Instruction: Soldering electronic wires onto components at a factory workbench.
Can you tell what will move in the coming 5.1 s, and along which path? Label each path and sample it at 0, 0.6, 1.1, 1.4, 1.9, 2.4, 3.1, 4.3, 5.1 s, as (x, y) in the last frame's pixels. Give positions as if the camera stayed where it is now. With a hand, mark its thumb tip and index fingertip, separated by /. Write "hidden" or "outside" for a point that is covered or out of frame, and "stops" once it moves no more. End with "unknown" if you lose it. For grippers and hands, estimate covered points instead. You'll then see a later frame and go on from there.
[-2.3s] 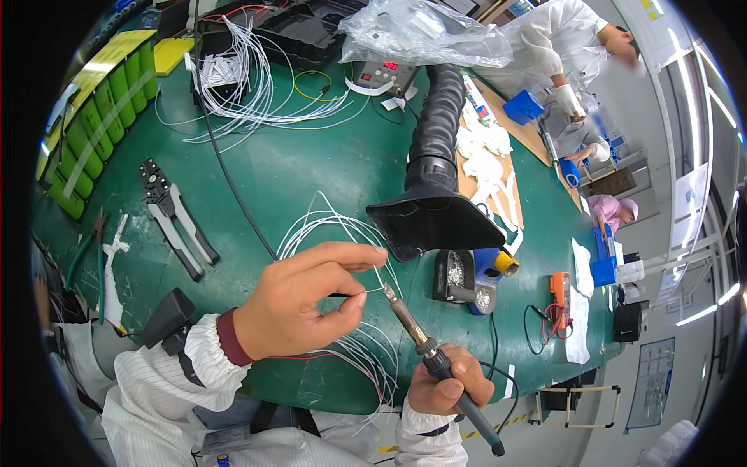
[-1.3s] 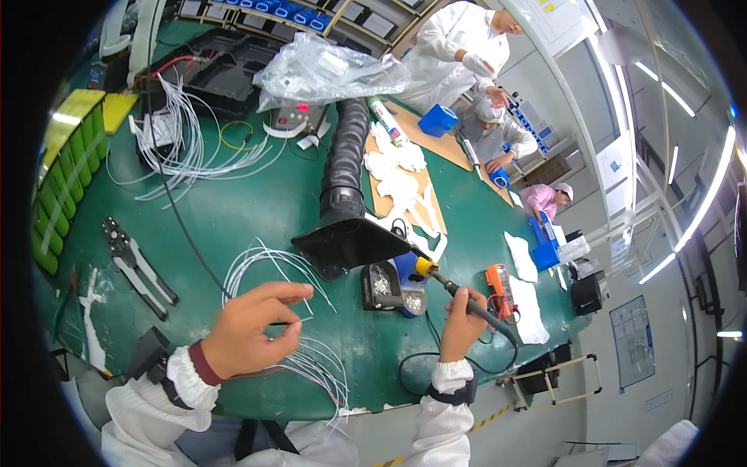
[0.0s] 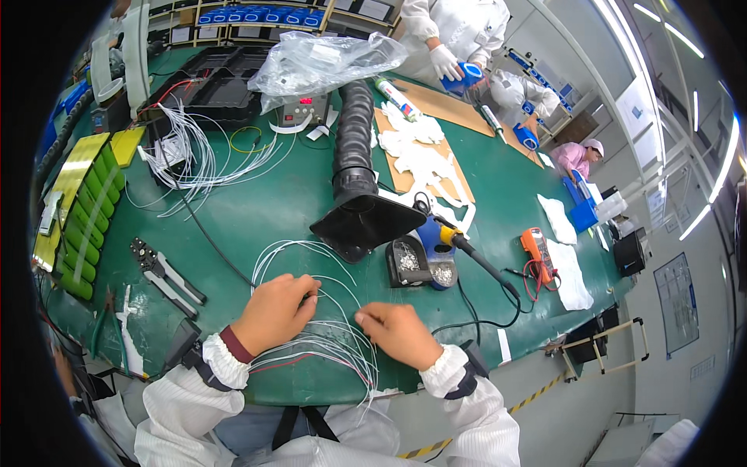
soldering iron: (481, 262) (481, 262) (481, 262) (481, 262) (481, 262) (481, 262) (481, 262) (398, 336) (398, 336)
white wire harness: (327, 332) (329, 332) (322, 328) (328, 333) (326, 329) (329, 337) (325, 346) (312, 325) (312, 330)
solder wire in black sleeve: (201, 226) (206, 223) (185, 224) (220, 217) (208, 222) (221, 244) (213, 244) (197, 234) (200, 237)
left hand: (313, 300)/(314, 291) (315, 307)/(320, 300) (305, 293)/(307, 286) (316, 313)/(318, 306) (308, 302)/(310, 294) (330, 297)/(329, 282) (329, 315)/(328, 311) (310, 300)/(306, 294) (310, 301)/(306, 295)
right hand: (360, 320)/(362, 320) (347, 296)/(349, 288) (357, 301)/(357, 293) (339, 305)/(339, 295) (342, 311)/(346, 292) (365, 289)/(365, 287) (475, 283)/(477, 266) (418, 351)/(428, 329) (419, 354)/(430, 328)

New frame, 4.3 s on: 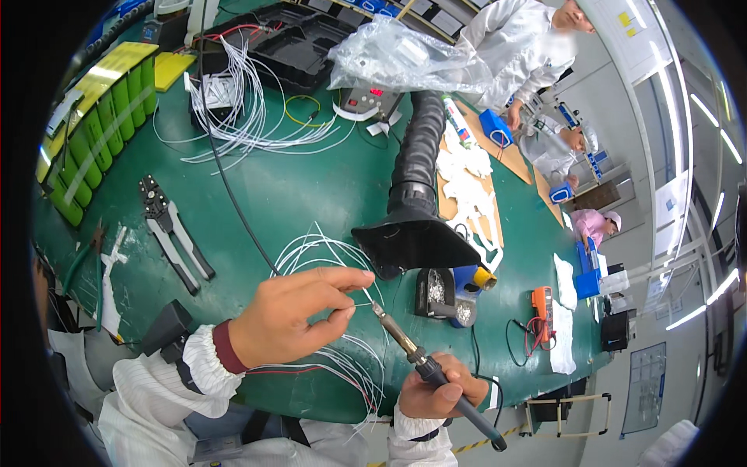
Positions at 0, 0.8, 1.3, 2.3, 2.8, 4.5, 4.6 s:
soldering iron: (433, 374) (432, 373) (431, 373) (434, 373) (458, 357) (516, 316) (516, 316)
white wire harness: (342, 341) (342, 348) (344, 347) (341, 351) (344, 346) (322, 338) (320, 338)
solder wire in black sleeve: (232, 198) (234, 204) (234, 204) (234, 207) (235, 208) (178, 162) (177, 158)
left hand: (346, 313)/(346, 308) (345, 314)/(346, 309) (345, 314)/(347, 308) (348, 316)/(347, 310) (343, 314)/(344, 309) (322, 271)/(319, 265) (322, 271)/(319, 265)
right hand: (450, 392)/(457, 370) (450, 396)/(458, 370) (452, 395)/(459, 370) (461, 394)/(464, 369) (479, 368)/(472, 366) (364, 291)/(372, 290) (364, 293)/(372, 293)

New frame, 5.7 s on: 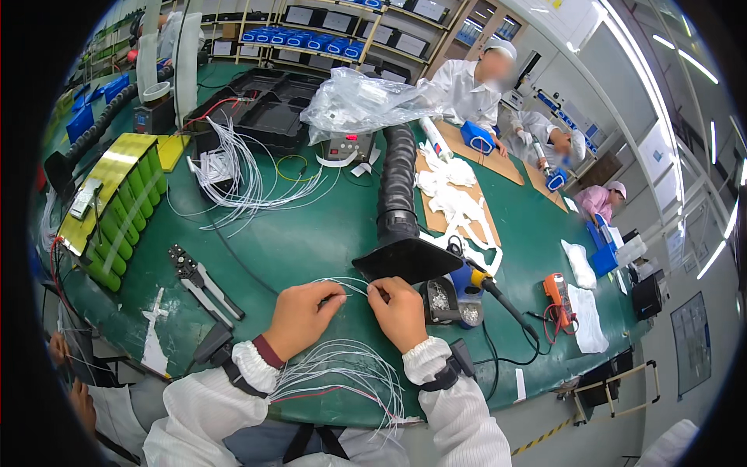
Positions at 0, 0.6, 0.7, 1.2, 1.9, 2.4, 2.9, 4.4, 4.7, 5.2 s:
soldering iron: (507, 304) (507, 304) (507, 304) (507, 304) (506, 306) (444, 354) (404, 353) (399, 355) (399, 355) (405, 356)
white wire harness: (341, 362) (347, 360) (345, 358) (352, 367) (355, 359) stops
solder wire in black sleeve: (219, 233) (242, 238) (232, 241) (255, 246) (244, 251) (243, 255) (253, 261) stops
left hand: (342, 304)/(339, 299) (351, 323)/(355, 313) (351, 325)/(355, 315) (362, 327)/(361, 321) (350, 326)/(352, 320) (348, 327)/(347, 323) stops
right hand: (371, 290)/(374, 289) (362, 318)/(365, 312) (363, 317)/(365, 312) (492, 323)/(496, 309) (501, 297)/(505, 295) (474, 370)/(469, 354) (439, 386)/(440, 366) (441, 386)/(439, 365) (440, 386)/(439, 366) (450, 380)/(446, 364)

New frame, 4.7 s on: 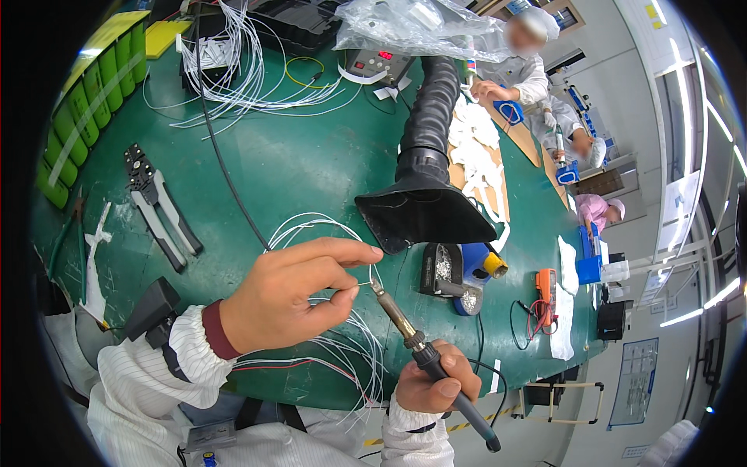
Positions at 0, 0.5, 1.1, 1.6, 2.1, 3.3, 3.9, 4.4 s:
soldering iron: (431, 362) (437, 361) (461, 352) (462, 347) (542, 331) (523, 300) (516, 290) (511, 348)
white wire harness: (349, 334) (349, 334) (325, 323) (324, 320) (364, 356) (345, 350) (360, 345) (361, 345)
solder wire in black sleeve: (224, 175) (227, 175) (234, 148) (227, 139) (236, 174) (233, 165) (235, 168) (232, 183)
left hand: (345, 293)/(343, 290) (348, 293)/(346, 290) (324, 249)/(316, 254) (302, 212)/(301, 224) (348, 355)/(349, 353) (352, 319)/(354, 315) (351, 323)/(347, 321) (352, 326)/(348, 317)
right hand: (448, 387)/(445, 357) (460, 381)/(453, 355) (480, 372)/(473, 346) (481, 372)/(477, 343) (542, 335)/(536, 335) (370, 324)/(377, 319) (519, 286)/(513, 276) (497, 356)/(504, 337)

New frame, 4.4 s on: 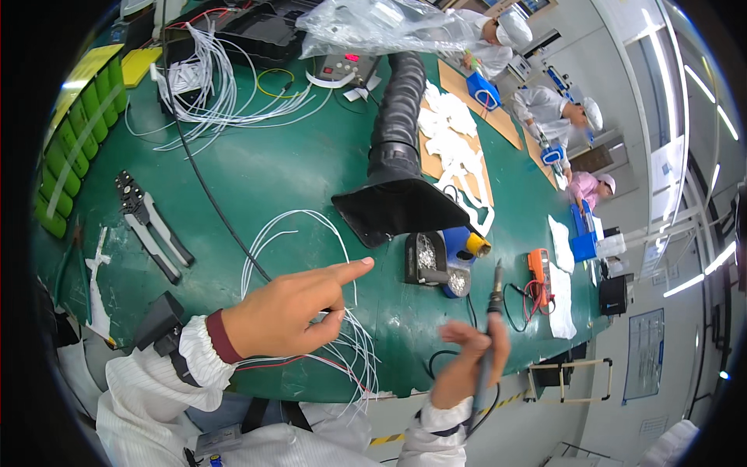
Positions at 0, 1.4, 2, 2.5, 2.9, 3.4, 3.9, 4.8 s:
soldering iron: (493, 327) (419, 319) (430, 353) (413, 361) (408, 361) stops
left hand: (336, 320)/(330, 311) (333, 336)/(328, 332) (328, 309)/(326, 305) (327, 302)/(328, 297) stops
right hand: (482, 337)/(489, 318) (363, 313)/(390, 317) (398, 390)/(435, 362) (434, 390)/(435, 358) stops

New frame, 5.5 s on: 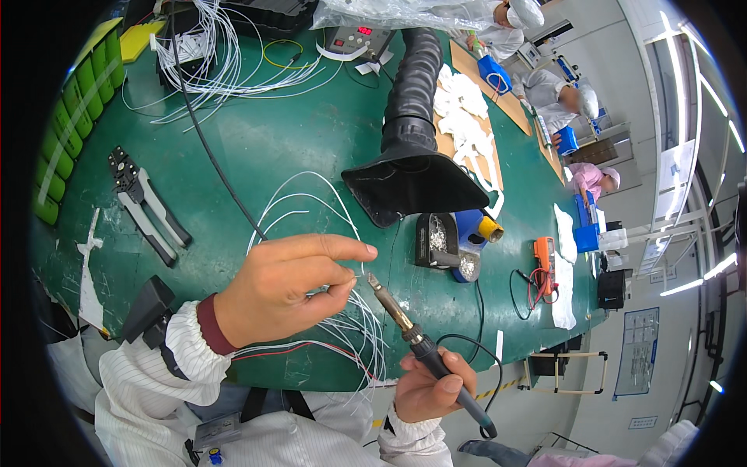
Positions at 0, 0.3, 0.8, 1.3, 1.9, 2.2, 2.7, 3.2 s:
soldering iron: (428, 355) (466, 337) (526, 286) (517, 264) stops
white wire harness: (343, 325) (345, 324) (345, 326) (324, 316) (326, 334) (318, 311) (312, 301) (308, 302)
solder wire in black sleeve: (217, 169) (215, 166) (207, 155) (205, 125) (215, 138) (182, 133) (175, 136) (182, 124)
left hand: (340, 283)/(344, 282) (340, 284)/(343, 284) (338, 293)/(337, 293) (318, 252)/(308, 263) (346, 305)/(346, 306) (321, 232)/(320, 233) (302, 192)/(302, 191) (300, 187)/(301, 181)
right hand: (450, 384)/(449, 349) (471, 355)/(478, 332) (532, 287)/(525, 277) (474, 262)/(468, 255) (363, 295)/(370, 285) (391, 325)/(397, 316) (366, 240)/(367, 230) (324, 228)/(324, 221)

